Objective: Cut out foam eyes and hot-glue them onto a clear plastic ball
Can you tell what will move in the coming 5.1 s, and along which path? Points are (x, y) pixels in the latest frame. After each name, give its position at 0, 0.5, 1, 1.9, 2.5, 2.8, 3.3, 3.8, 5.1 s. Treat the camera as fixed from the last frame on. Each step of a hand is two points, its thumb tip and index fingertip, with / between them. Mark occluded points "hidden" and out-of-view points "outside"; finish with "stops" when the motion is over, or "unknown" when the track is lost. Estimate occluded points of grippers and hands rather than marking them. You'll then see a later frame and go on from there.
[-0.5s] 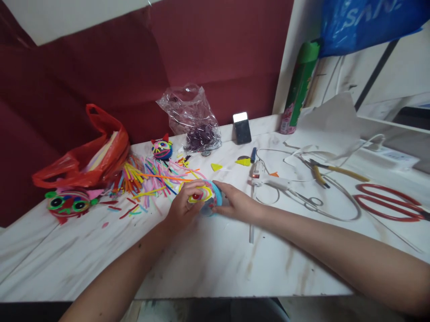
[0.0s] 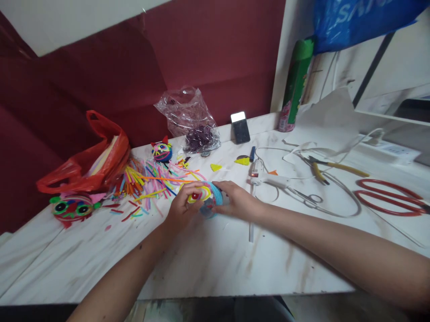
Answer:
right hand: (212, 211)/(209, 187) (211, 210)/(207, 189) (212, 210)/(207, 185) (215, 208)/(206, 192) (216, 208)/(206, 195) (217, 209)/(207, 195) (216, 209)/(206, 195) (221, 201)/(211, 182) (226, 180)/(235, 194)

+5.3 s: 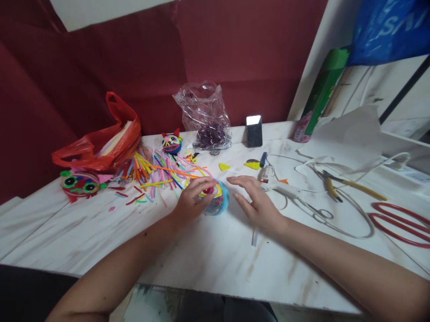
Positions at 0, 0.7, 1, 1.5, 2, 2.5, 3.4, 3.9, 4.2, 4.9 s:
left hand: (213, 195)/(217, 187) (214, 196)/(219, 188) (213, 195)/(218, 188) (211, 194)/(215, 187) (211, 193)/(215, 187) (211, 194)/(216, 187) (212, 196)/(218, 189) (213, 196)/(218, 188) (211, 189)/(215, 183) (220, 190)/(226, 175)
right hand: (235, 194)/(229, 188) (235, 198)/(225, 187) (235, 203)/(221, 194) (241, 186)/(240, 183) (240, 186)/(236, 185) (239, 188)/(234, 190) (228, 205)/(218, 192) (232, 200)/(222, 188) (236, 192)/(235, 193) (228, 207)/(219, 188)

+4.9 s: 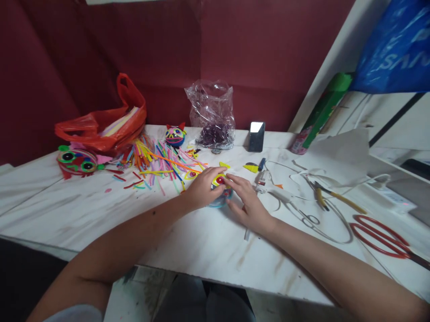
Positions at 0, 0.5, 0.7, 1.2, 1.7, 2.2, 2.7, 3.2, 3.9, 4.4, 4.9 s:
left hand: (221, 184)/(228, 171) (215, 183)/(218, 171) (208, 174)/(213, 173) (213, 189)/(208, 176) (218, 204)/(207, 178) (216, 198)/(207, 176) (219, 197)/(207, 173) (213, 186)/(207, 172) (222, 202)/(213, 175) (221, 196)/(214, 194) (219, 196)/(217, 198)
right hand: (227, 200)/(221, 181) (228, 198)/(220, 185) (228, 198)/(219, 184) (231, 201)/(225, 193) (232, 207)/(221, 199) (232, 206)/(223, 199) (247, 181)/(243, 179) (240, 184)/(236, 180) (220, 208)/(226, 175) (218, 205)/(225, 175) (212, 208)/(222, 175)

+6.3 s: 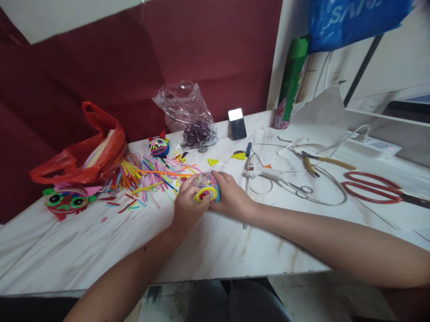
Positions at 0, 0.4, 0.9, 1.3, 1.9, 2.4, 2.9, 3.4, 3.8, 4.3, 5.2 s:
left hand: (207, 195)/(204, 199) (205, 193)/(200, 195) (205, 193)/(199, 195) (201, 190)/(197, 193) (203, 185)/(204, 175) (206, 184)/(206, 173) (207, 181)/(207, 172) stops
right hand: (205, 206)/(211, 173) (205, 207)/(209, 173) (205, 207)/(209, 171) (215, 203)/(205, 185) (214, 200)/(208, 182) (214, 199)/(208, 181) (223, 182)/(220, 177) (226, 174)/(230, 181) (224, 187)/(212, 179) (226, 187)/(213, 182) (226, 173)/(224, 178)

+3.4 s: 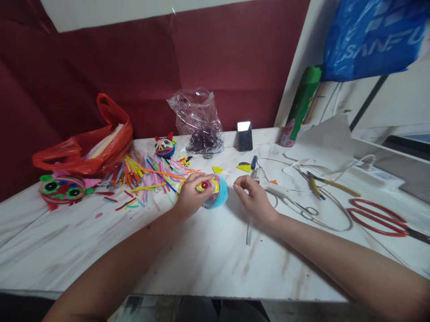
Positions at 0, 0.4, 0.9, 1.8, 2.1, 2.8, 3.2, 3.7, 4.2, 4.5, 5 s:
left hand: (212, 186)/(213, 179) (214, 187)/(214, 179) (215, 187)/(214, 179) (212, 186)/(213, 178) (213, 187)/(214, 178) (215, 188)/(216, 179) (215, 188)/(217, 180) (209, 185)/(208, 174) (214, 185)/(210, 174) (211, 181)/(208, 175) (211, 184)/(205, 174)
right hand: (236, 184)/(239, 191) (232, 196)/(221, 187) (234, 197)/(221, 190) (235, 183)/(232, 187) (232, 188)/(235, 195) (222, 199)/(220, 181) (222, 200)/(221, 176) (224, 200)/(219, 181) (225, 197)/(221, 178) (224, 198)/(225, 171) (226, 190)/(225, 177)

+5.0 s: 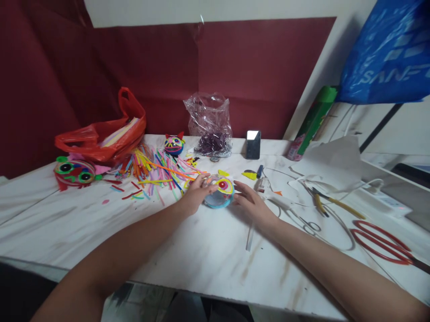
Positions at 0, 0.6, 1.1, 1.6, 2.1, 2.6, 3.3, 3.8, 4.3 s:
left hand: (219, 185)/(213, 175) (230, 204)/(218, 179) (228, 206)/(215, 179) (225, 204)/(214, 178) (213, 187)/(205, 173) (208, 184)/(211, 172) (215, 188)/(212, 172) (221, 195)/(211, 174) (224, 197)/(212, 175)
right hand: (233, 193)/(231, 181) (231, 196)/(229, 183) (229, 201)/(229, 184) (229, 202)/(229, 183) (242, 185)/(245, 193) (244, 185)/(244, 191) (237, 199)/(229, 188) (236, 199)/(226, 185) (233, 198)/(225, 190)

